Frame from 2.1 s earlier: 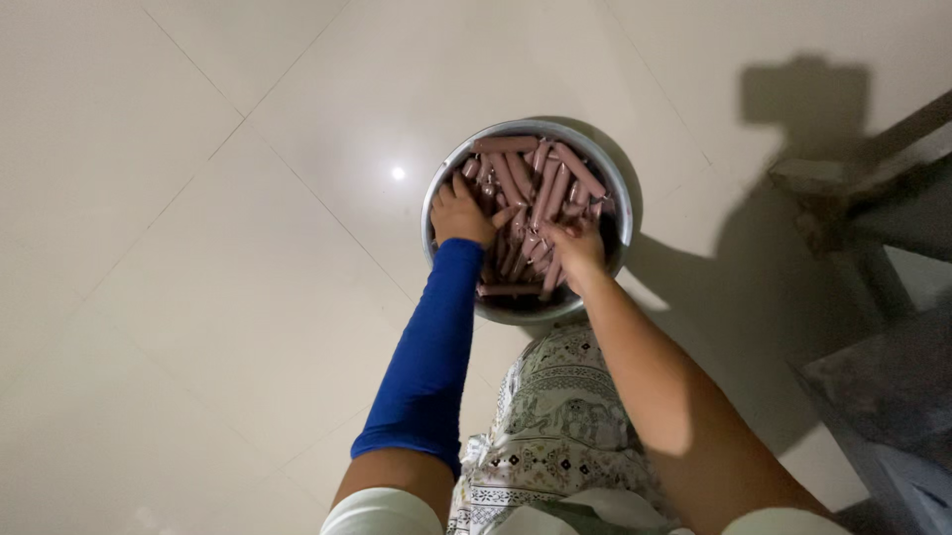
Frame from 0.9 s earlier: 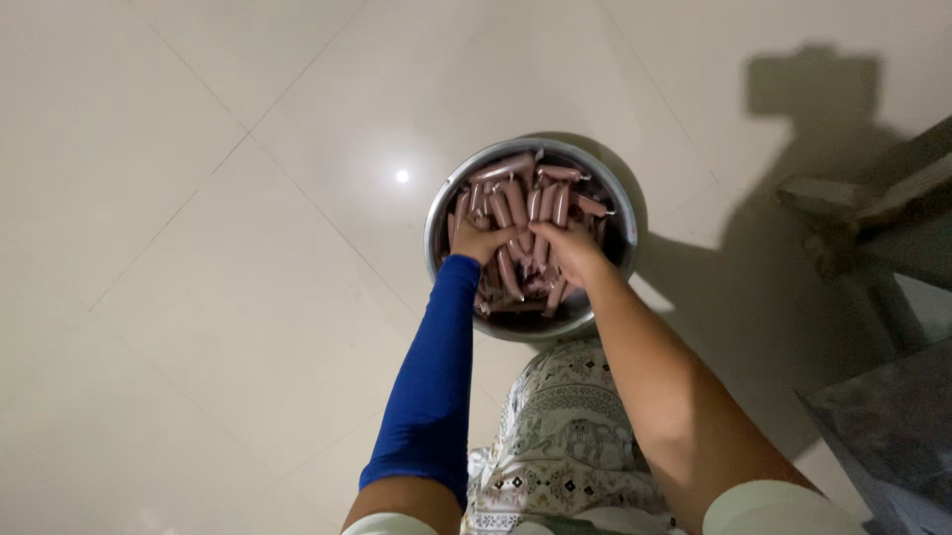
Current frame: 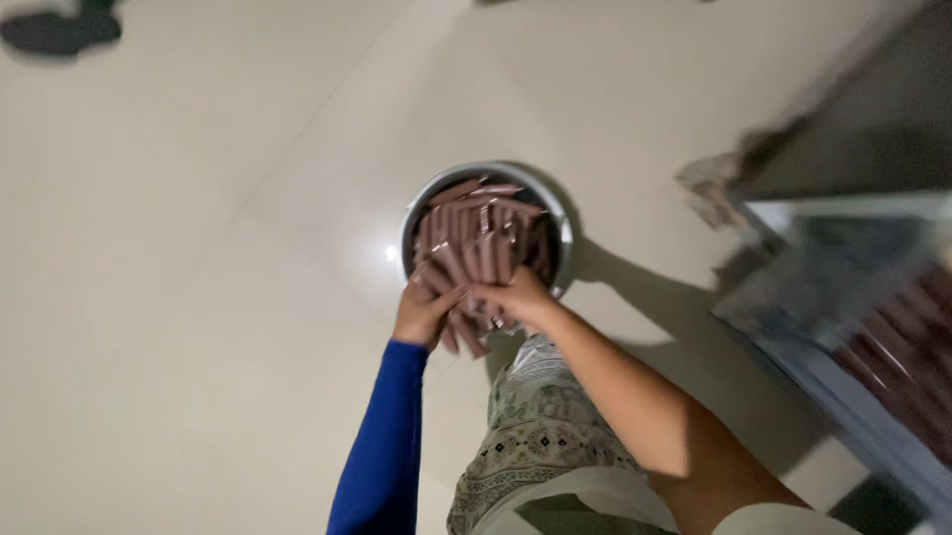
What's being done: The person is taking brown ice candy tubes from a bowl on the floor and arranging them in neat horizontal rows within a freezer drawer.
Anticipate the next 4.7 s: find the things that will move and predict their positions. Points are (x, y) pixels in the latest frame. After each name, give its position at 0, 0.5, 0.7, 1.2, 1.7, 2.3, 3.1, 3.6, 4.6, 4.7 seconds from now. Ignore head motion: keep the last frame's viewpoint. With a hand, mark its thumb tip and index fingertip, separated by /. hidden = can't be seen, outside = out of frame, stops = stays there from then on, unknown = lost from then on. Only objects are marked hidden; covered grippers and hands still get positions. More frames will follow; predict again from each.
bunch of brown ice candy tubes: (470, 275) (706, 285) outside outside (886, 386) (681, 390) (669, 384) (664, 385) (644, 387) (647, 388)
left hand: (462, 292)/(453, 276) (690, 333)/(668, 256) (944, 401)/outside outside outside/(951, 383) (720, 381)/(718, 368) (704, 380)/(702, 364) (704, 382)/(697, 363) (677, 381)/(673, 364) (682, 383)/(681, 367)
right hand: (471, 291)/(473, 282) (722, 342)/(718, 321) outside outside outside outside outside outside outside outside

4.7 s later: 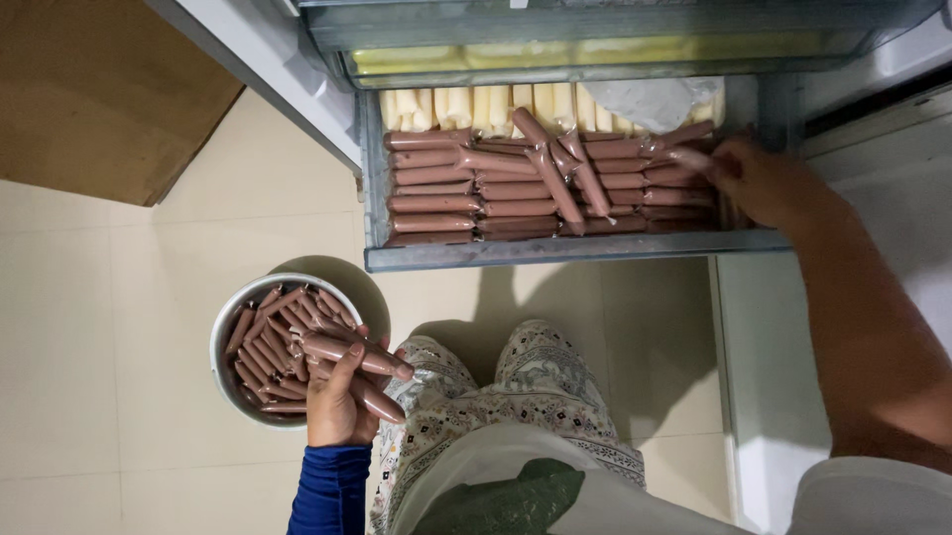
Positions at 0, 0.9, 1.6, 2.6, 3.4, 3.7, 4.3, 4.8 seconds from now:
bunch of brown ice candy tubes: (354, 366) (527, 229) (682, 194) (671, 185) (633, 185) (621, 200) (636, 186) (638, 186)
small bunch of brown ice candy tubes: (696, 162) (724, 185) (721, 177) (707, 179) hidden hidden hidden hidden
left hand: (355, 346)/(364, 332) (546, 282)/(546, 194) (664, 206)/(682, 180) (679, 196)/(698, 163) (608, 182)/(615, 177) (589, 217)/(589, 204) (634, 201)/(648, 179) (630, 197)/(637, 187)
right hand: (711, 171)/(725, 164) (734, 165)/(731, 143) (721, 336)/(718, 313) (709, 204)/(710, 189) (664, 191)/(667, 165) (650, 205)/(645, 187) (699, 149)/(679, 127) (676, 162)/(667, 146)

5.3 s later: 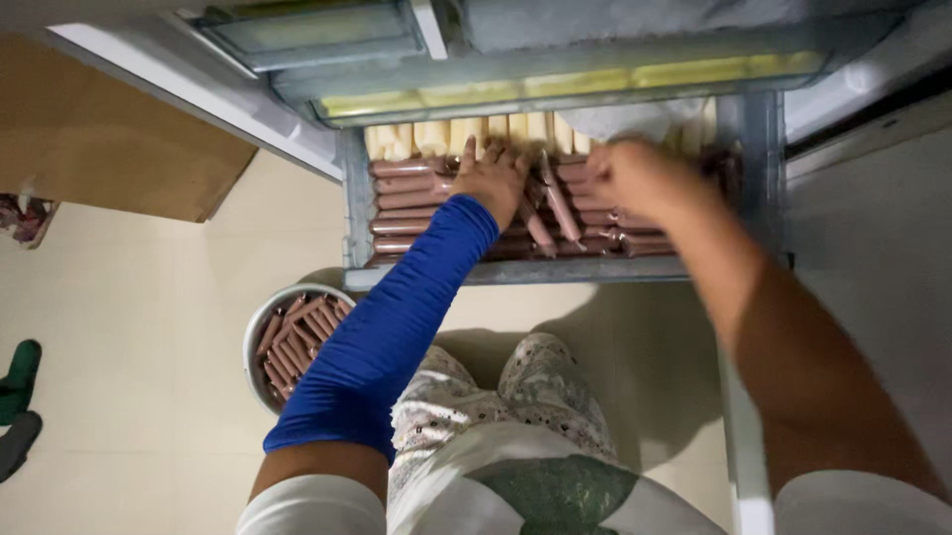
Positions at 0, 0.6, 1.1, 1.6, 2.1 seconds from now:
brown ice candy tube: (535, 226) (535, 226) (535, 226) (458, 227) (689, 158)
brown ice candy tube: (561, 208) (513, 171) (465, 167) (488, 164) (488, 164)
brown ice candy tube: (513, 171) (488, 220) (465, 224) (459, 197) (395, 216)
left hand: (514, 186)/(531, 150) (462, 223)/(471, 206) (458, 228)/(462, 213) (455, 212)/(458, 191) (412, 200)/(408, 178)
right hand: (595, 197)/(593, 182) (561, 175)/(532, 153) (503, 175)/(494, 146) (475, 251)/(473, 219) (699, 185)/(710, 167)

